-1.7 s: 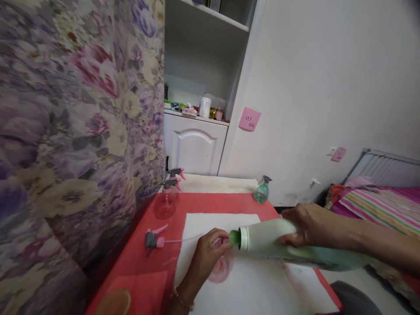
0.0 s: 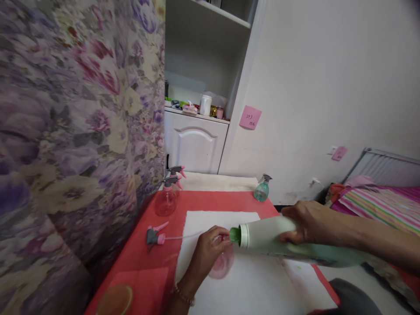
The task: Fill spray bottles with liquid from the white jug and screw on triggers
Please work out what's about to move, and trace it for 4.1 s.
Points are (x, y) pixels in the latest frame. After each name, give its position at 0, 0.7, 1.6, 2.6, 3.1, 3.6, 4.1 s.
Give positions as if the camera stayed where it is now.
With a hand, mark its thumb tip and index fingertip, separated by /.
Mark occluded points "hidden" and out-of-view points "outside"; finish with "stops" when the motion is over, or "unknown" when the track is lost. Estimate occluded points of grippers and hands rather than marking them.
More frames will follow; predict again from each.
white jug with green spout: (299, 242) (299, 242) (298, 241) (298, 242) (298, 242) (294, 240) (290, 238)

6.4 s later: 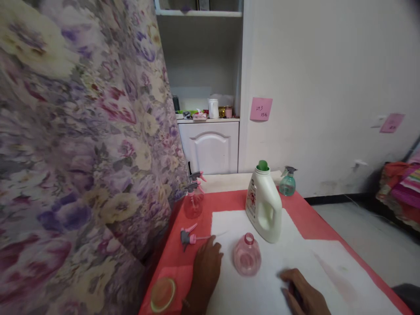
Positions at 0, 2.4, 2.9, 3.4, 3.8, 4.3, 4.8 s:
grey and pink spray trigger: (187, 237) (231, 204) (247, 213) (250, 218) (250, 220) (251, 222) (254, 223)
left hand: (215, 252)/(219, 248) (241, 227)/(248, 220) (253, 238)/(261, 229) (251, 249)/(262, 234) (249, 254)/(259, 242) (246, 249)/(247, 232) (247, 248)/(248, 232)

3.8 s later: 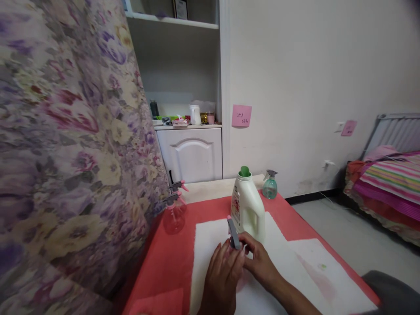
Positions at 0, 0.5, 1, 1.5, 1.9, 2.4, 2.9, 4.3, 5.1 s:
left hand: (234, 271)/(244, 256) (231, 265)/(232, 246) (233, 263)/(233, 245) (233, 266)/(232, 245) (232, 268)/(233, 245) (231, 263)/(233, 243) (234, 250)/(236, 247) (231, 253)/(235, 248) (234, 253)/(234, 249)
right hand: (236, 255)/(232, 247) (235, 259)/(233, 245) (235, 259)/(233, 243) (237, 256)/(231, 252) (238, 255)/(237, 254) (240, 261)/(238, 252) (236, 259)/(234, 249) (248, 243)/(234, 237) (239, 243)/(229, 225)

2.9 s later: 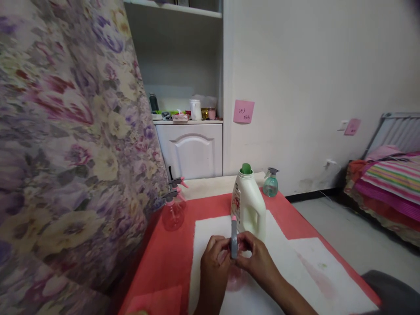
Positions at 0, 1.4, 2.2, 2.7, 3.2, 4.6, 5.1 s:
right hand: (236, 257)/(234, 247) (250, 242)/(235, 235) (239, 242)/(229, 224) (249, 236)/(243, 230) (239, 254)/(237, 254) (233, 248)/(232, 240) (236, 259)/(232, 245)

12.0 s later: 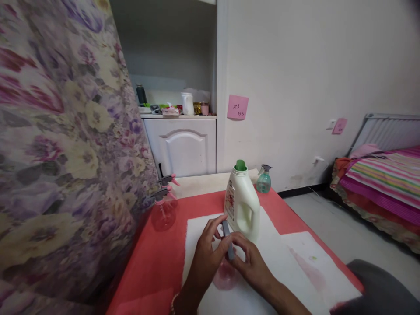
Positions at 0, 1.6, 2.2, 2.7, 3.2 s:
clear pink spray bottle: (225, 274) (226, 267) (239, 260) (241, 265) hidden
grey and pink spray trigger: (228, 240) (229, 236) (238, 220) (242, 233) hidden
left hand: (229, 236)/(227, 217) (210, 243)/(214, 242) (224, 258)/(227, 252) (229, 265)/(233, 252) (227, 269)/(232, 257)
right hand: (227, 253)/(223, 248) (227, 281)/(229, 244) (246, 263)/(241, 233) (247, 275)/(246, 243) unknown

